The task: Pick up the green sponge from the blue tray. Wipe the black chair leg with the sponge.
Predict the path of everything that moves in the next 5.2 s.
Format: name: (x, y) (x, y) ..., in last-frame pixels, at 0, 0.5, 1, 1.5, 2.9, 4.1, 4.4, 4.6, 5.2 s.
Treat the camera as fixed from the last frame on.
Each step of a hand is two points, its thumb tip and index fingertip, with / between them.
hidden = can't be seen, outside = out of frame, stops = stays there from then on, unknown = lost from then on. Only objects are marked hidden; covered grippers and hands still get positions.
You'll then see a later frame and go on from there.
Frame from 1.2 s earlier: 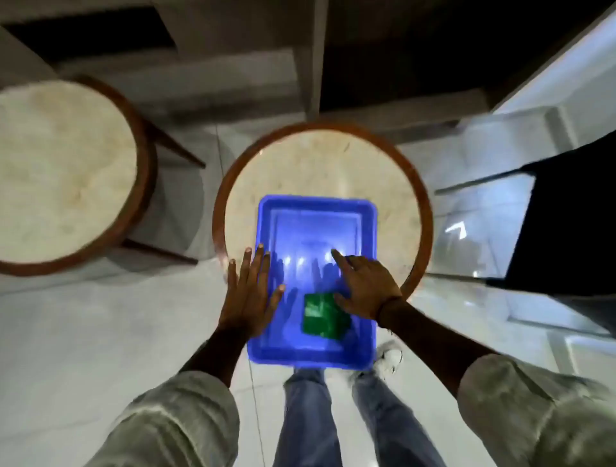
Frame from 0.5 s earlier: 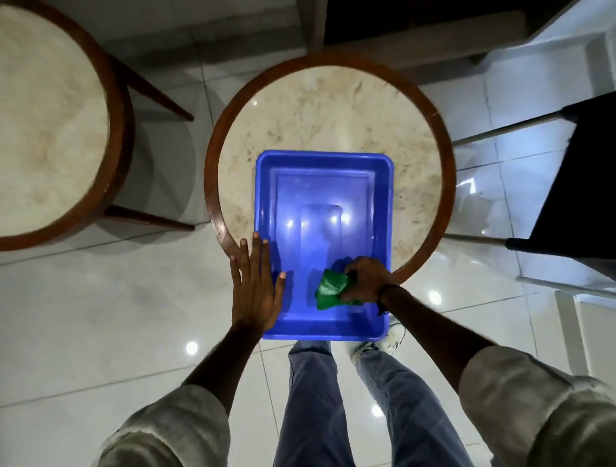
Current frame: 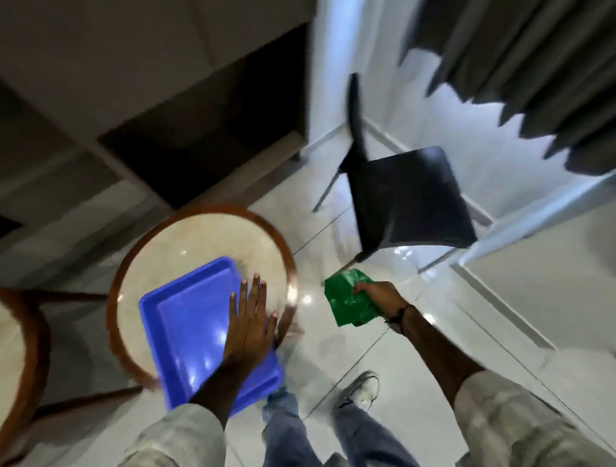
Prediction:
green sponge: (350, 298) (507, 292) (427, 284) (369, 270) (386, 282) (470, 256) (474, 252) (470, 257) (469, 256)
left hand: (275, 311)/(261, 289) (444, 255)/(446, 228) (422, 239)/(432, 224) (408, 246)/(418, 225) (415, 246)/(426, 226) (459, 242)/(473, 226) stops
right hand: (353, 296)/(356, 297) (503, 288)/(496, 287) (416, 285)/(416, 287) (357, 269)/(358, 272) (376, 282)/(377, 285) (459, 255)/(459, 260) (461, 254)/(462, 256) (459, 257)/(459, 260) (458, 257)/(458, 260)

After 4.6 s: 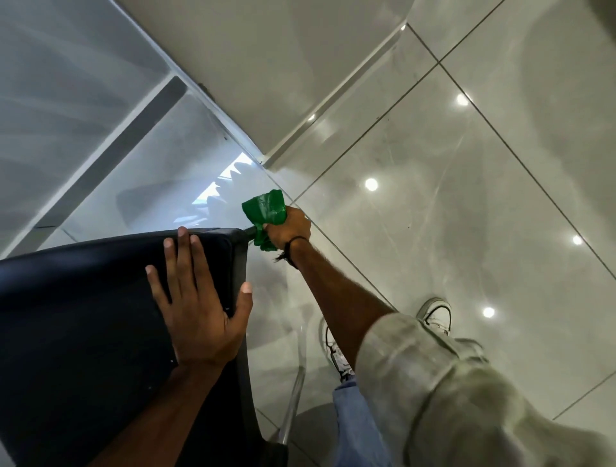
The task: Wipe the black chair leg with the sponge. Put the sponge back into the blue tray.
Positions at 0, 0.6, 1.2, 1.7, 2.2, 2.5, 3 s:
green sponge: (265, 218) (263, 214) (272, 227) (399, 269) outside outside outside
left hand: (240, 279)/(187, 237) (241, 277)/(186, 237) (236, 277)/(190, 239) (265, 302)/(216, 272) outside outside outside
right hand: (263, 227)/(269, 219) (263, 225)/(269, 216) (265, 234)/(274, 226) (407, 278)/(393, 261) outside outside outside

